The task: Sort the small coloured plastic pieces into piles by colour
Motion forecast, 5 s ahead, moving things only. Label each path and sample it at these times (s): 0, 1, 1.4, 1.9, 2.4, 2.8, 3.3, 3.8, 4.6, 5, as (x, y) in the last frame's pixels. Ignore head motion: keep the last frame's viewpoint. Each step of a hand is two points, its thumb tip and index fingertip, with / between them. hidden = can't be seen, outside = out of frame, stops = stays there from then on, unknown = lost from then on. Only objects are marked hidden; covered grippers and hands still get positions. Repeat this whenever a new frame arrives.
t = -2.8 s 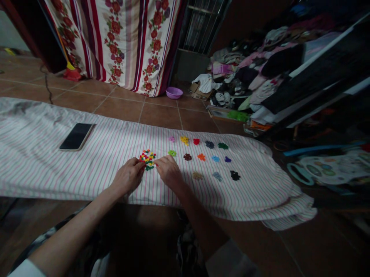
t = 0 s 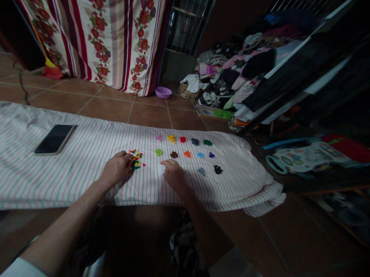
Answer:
small red plastic piece: (144, 165) (144, 164) (142, 164) (164, 151) (187, 134) (183, 135) (183, 137) hidden hidden hidden
left hand: (131, 160)/(132, 160) (133, 163)/(133, 156) (134, 174)/(130, 155) (137, 176)/(134, 153) (137, 176)/(134, 153) unknown
right hand: (168, 168)/(160, 164) (145, 165)/(142, 163) (143, 164)/(141, 164) (166, 152)/(162, 152) (189, 136)/(185, 134) (186, 135)/(182, 135) (186, 139)/(180, 137) (180, 134)/(174, 131) (141, 165)/(137, 165) (141, 168)/(137, 168)

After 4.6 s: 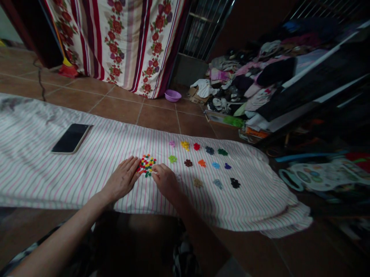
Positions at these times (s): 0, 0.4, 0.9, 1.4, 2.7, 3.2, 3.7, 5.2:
small dark green plastic piece: (153, 172) (152, 173) (154, 172) (156, 172) (228, 154) (224, 154) (221, 151) hidden
left hand: (140, 175)/(142, 161) (138, 174)/(139, 160) (137, 181)/(134, 164) (143, 171)/(139, 156) (143, 170)/(145, 157) (143, 170)/(144, 157) stops
right hand: (155, 172)/(151, 171) (155, 175)/(150, 175) (157, 174)/(152, 173) (158, 173)/(154, 173) (231, 157)/(228, 155) (227, 157)/(223, 154) (225, 154)/(221, 151) (154, 170)/(150, 169)

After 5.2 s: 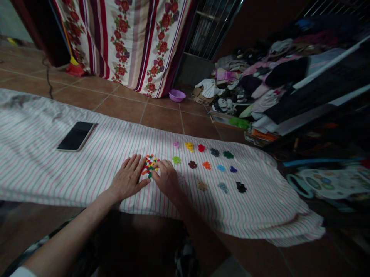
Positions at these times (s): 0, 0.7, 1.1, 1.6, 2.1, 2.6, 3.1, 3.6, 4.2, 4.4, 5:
small dark green plastic piece: (156, 168) (157, 167) (186, 163) (235, 159) (232, 158) (233, 158) hidden hidden hidden hidden hidden
left hand: (148, 180)/(145, 159) (148, 181)/(145, 159) (148, 180)/(144, 160) (148, 181)/(146, 159) (148, 181)/(147, 159) (148, 181)/(146, 160) (147, 176)/(146, 159) (146, 167)/(149, 156) (154, 164)/(158, 155) (156, 165)/(162, 160) (148, 165)/(155, 163)
right hand: (157, 170)/(153, 170) (159, 171)/(153, 168) (189, 165)/(185, 162) (237, 161)/(234, 159) (235, 159)/(231, 157) (237, 158)/(234, 156) (175, 174)/(169, 170) (161, 177)/(154, 169) (159, 174)/(154, 170) (160, 174)/(154, 172) (157, 174)/(153, 173)

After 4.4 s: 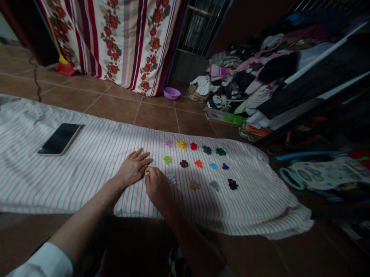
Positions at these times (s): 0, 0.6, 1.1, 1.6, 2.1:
small yellow plastic piece: (147, 174) (145, 173) (144, 171) (147, 170) (162, 166)
left hand: (146, 165)/(152, 160) (137, 166)/(145, 163) (136, 168)/(144, 163) (140, 167)/(147, 164) (140, 165)/(149, 160)
right hand: (149, 175)/(144, 173) (147, 174)/(143, 174) (146, 173)/(142, 173) (148, 172)/(144, 171) (163, 167)/(159, 164)

